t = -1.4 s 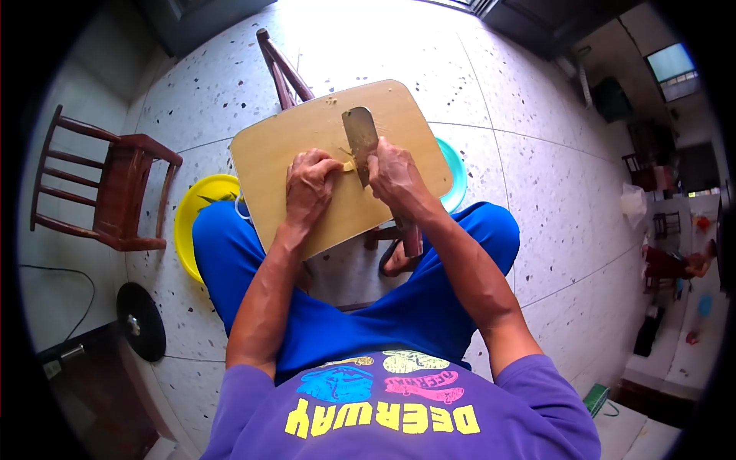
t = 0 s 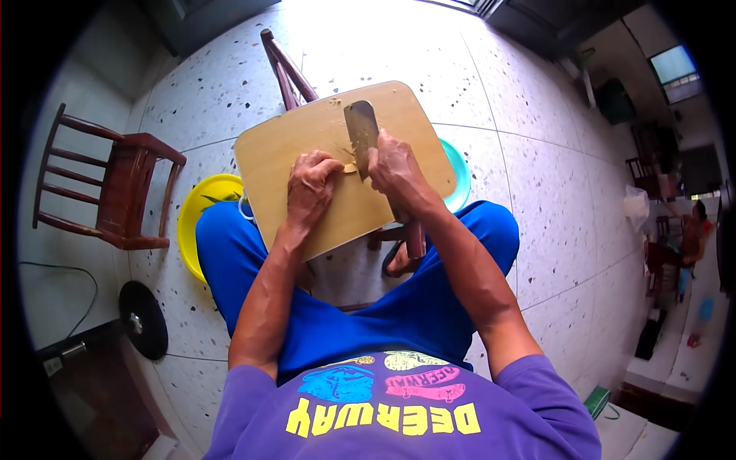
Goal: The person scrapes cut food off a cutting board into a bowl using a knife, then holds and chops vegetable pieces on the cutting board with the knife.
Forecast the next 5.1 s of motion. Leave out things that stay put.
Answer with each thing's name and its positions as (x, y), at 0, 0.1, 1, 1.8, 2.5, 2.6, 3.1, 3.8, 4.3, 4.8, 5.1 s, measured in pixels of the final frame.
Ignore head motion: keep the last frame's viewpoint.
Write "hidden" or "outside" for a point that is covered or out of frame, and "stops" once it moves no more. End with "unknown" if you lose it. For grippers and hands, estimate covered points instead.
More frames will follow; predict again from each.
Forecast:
metal cleaver: (363, 133) (362, 141) (358, 143) (359, 143) (363, 143) (359, 143) (355, 143) (358, 142) (360, 134) (348, 139) (361, 136)

